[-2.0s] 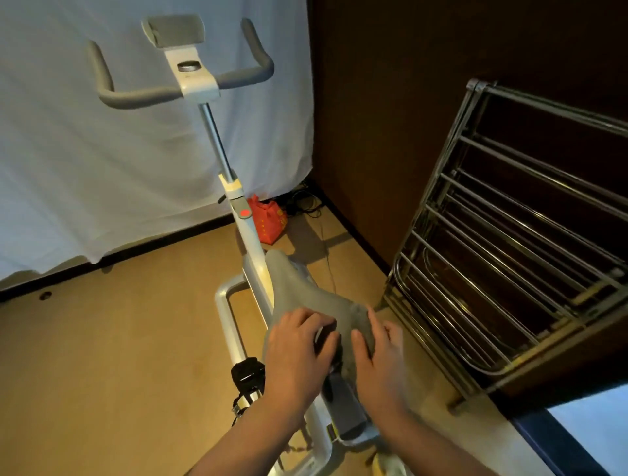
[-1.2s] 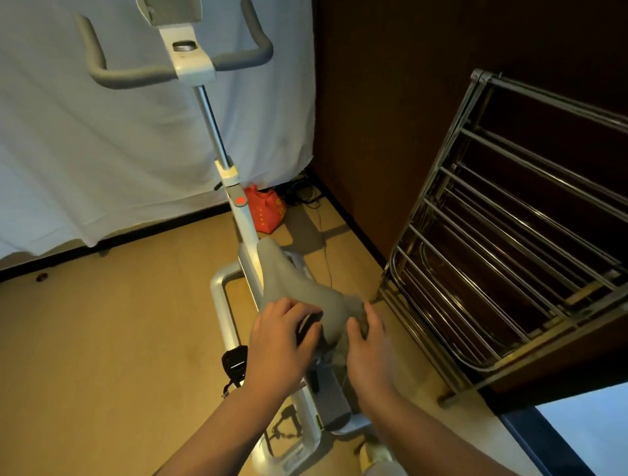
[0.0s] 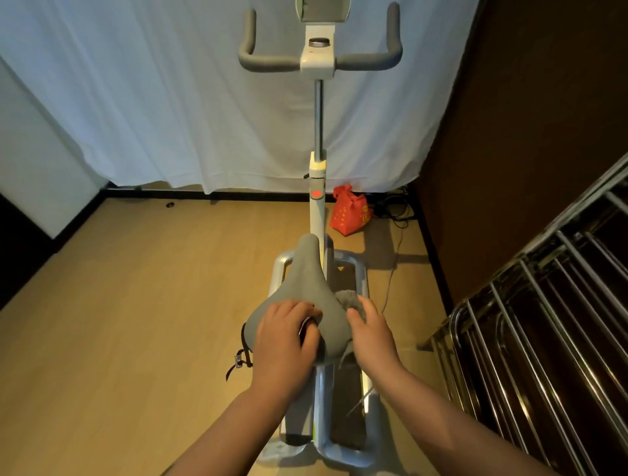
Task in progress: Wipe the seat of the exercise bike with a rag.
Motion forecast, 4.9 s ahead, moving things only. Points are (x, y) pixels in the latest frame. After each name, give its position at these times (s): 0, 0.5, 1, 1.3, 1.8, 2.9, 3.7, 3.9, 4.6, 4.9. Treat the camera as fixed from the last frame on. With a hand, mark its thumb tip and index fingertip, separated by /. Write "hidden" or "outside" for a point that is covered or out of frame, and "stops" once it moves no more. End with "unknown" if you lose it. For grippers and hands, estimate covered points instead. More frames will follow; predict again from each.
gray rag: (349, 307) (341, 307) (341, 310) (355, 321) (340, 313) (351, 366) (310, 365) (311, 367) (294, 344) (294, 339)
left hand: (312, 323)/(321, 318) (312, 323)/(321, 317) (311, 322)/(320, 318) (312, 323)/(319, 317) (325, 306)/(327, 306) (320, 318)/(324, 303) (280, 357)/(303, 326) (279, 356)/(303, 327) (283, 351)/(290, 331) (281, 342)/(283, 327)
right hand: (342, 306)/(342, 290) (338, 307)/(336, 287) (337, 314)/(340, 289) (351, 323)/(356, 301) (343, 304)/(343, 285) (354, 343)/(353, 334) (335, 354)/(335, 357) (336, 352)/(340, 358) (292, 360)/(296, 323) (292, 353)/(290, 319)

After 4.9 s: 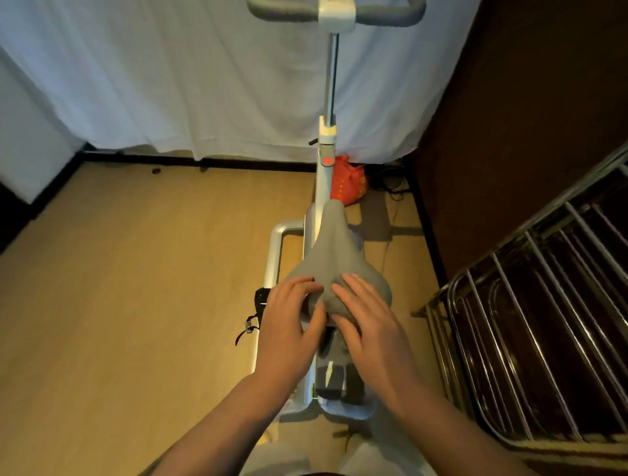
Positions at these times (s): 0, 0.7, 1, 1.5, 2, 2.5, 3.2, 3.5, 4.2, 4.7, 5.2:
gray rag: (336, 300) (357, 292) (337, 302) (312, 301) (311, 307) (307, 299) (311, 299) (348, 295) (375, 290) (378, 281) (379, 280)
left hand: (324, 303)/(323, 289) (326, 321)/(314, 292) (319, 310)/(302, 291) (314, 311)/(289, 287) (292, 304)/(283, 292) (277, 299)/(283, 291) (289, 296)/(304, 282) (331, 292)/(343, 280) (360, 289)/(365, 277) (376, 278)/(374, 276) (378, 283)/(376, 277)
right hand: (334, 313)/(331, 281) (353, 279)/(341, 256) (339, 300)/(323, 275) (319, 307)/(303, 279) (319, 321)/(305, 284) (316, 306)/(304, 278) (322, 312)/(318, 279) (345, 294)/(355, 267) (366, 275)/(381, 263) (383, 273)/(376, 260) (379, 266)/(370, 262)

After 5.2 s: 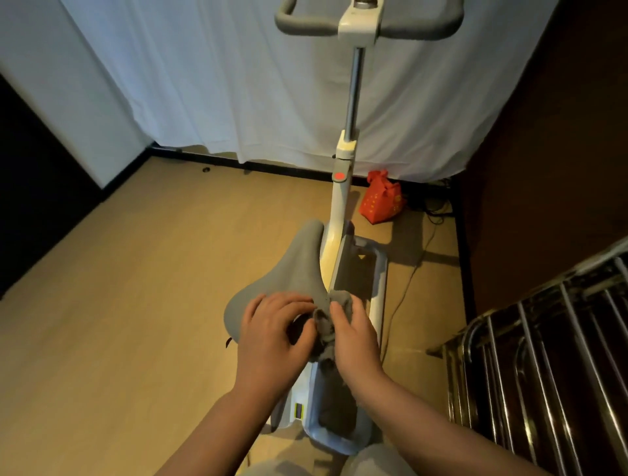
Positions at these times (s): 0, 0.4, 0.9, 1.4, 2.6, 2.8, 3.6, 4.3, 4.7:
gray rag: (334, 314) (331, 299) (330, 302) (336, 325) (294, 297) (296, 292) (325, 284) (318, 267) (313, 255)
left hand: (314, 319)/(320, 311) (315, 319)/(319, 309) (313, 322)/(317, 314) (293, 343)/(307, 325) (267, 306)/(277, 289) (273, 296)/(283, 279) (302, 278)/(304, 270) (306, 267)/(296, 265) (306, 267)/(299, 265)
right hand: (333, 299)/(330, 292) (329, 284)/(325, 278) (329, 287)/(329, 282) (342, 306)/(343, 302) (295, 285)/(298, 260) (299, 284)/(292, 258) (322, 276)/(319, 264) (313, 257)/(317, 255) (315, 240)/(322, 235)

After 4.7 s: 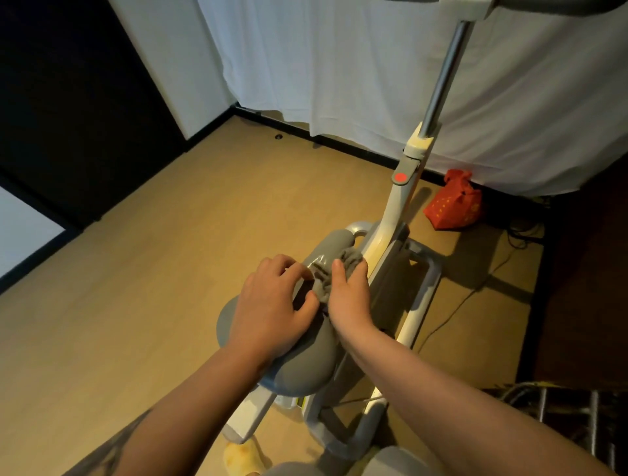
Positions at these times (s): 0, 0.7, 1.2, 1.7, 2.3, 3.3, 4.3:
gray rag: (335, 271) (334, 250) (326, 253) (327, 238) (315, 264) (290, 283) (260, 325)
left hand: (315, 290)/(310, 283) (314, 289)/(311, 281) (315, 288)/(310, 279) (314, 287)/(311, 279) (293, 279)/(291, 278) (270, 308)/(278, 285) (223, 333)/(233, 303)
right hand: (339, 257)/(352, 249) (334, 240)/(329, 221) (319, 244)/(313, 239) (321, 224)/(323, 225) (307, 251)/(301, 234) (288, 290)/(290, 260) (256, 337)/(262, 303)

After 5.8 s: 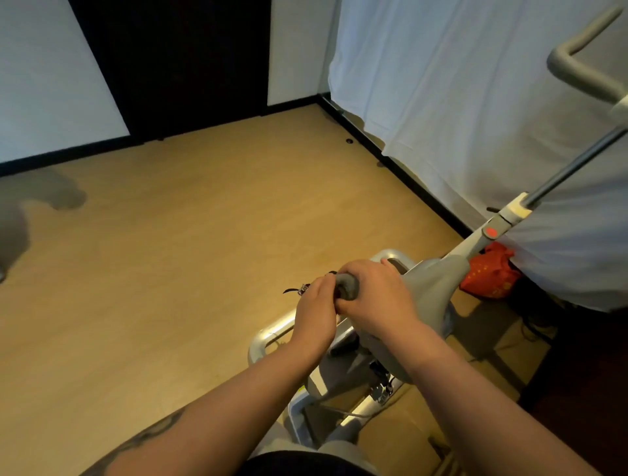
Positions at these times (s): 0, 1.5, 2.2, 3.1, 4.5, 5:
gray rag: (347, 287) (375, 266) (378, 262) (350, 271) (395, 279) (405, 302)
left hand: (331, 275)/(350, 283) (345, 248)/(360, 264) (362, 241)/(367, 267) (352, 243)/(352, 272) (374, 276)/(378, 274) (399, 285)/(408, 282)
right hand: (333, 298)/(335, 284) (361, 258)/(372, 265) (365, 254)/(380, 269) (337, 274)/(352, 274) (385, 272)/(402, 272) (393, 292)/(422, 296)

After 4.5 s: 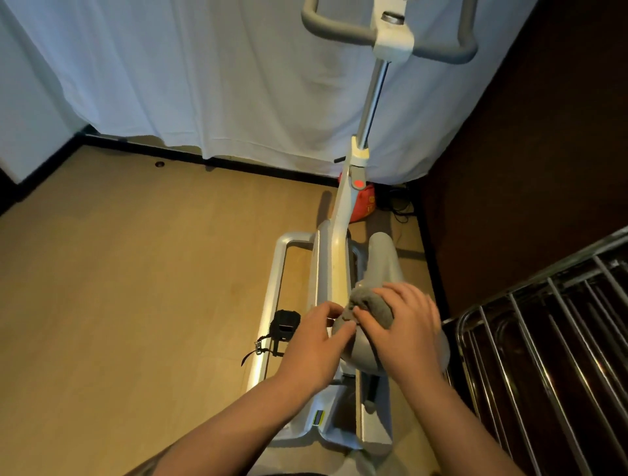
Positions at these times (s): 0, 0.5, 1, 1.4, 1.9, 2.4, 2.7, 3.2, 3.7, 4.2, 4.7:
gray rag: (370, 305) (393, 318) (395, 286) (390, 286) (393, 271) (395, 280) (396, 285) (392, 285) (417, 320) (450, 350) (455, 361)
left hand: (354, 319)/(352, 311) (377, 307)/(383, 301) (382, 289)/(384, 279) (375, 290)/(379, 282) (376, 288)/(382, 281) (372, 293)/(380, 281) (372, 296)/(380, 285) (372, 295)/(377, 292) (390, 310)/(404, 305) (400, 322)/(413, 313) (400, 322)/(413, 314)
right hand: (358, 307)/(368, 293) (381, 320)/(396, 299) (388, 288)/(397, 262) (384, 292)/(387, 262) (396, 272)/(400, 263) (396, 284)/(405, 246) (386, 291)/(383, 261) (384, 288)/(373, 271) (418, 312)/(422, 297) (449, 341)/(467, 339) (455, 353)/(464, 354)

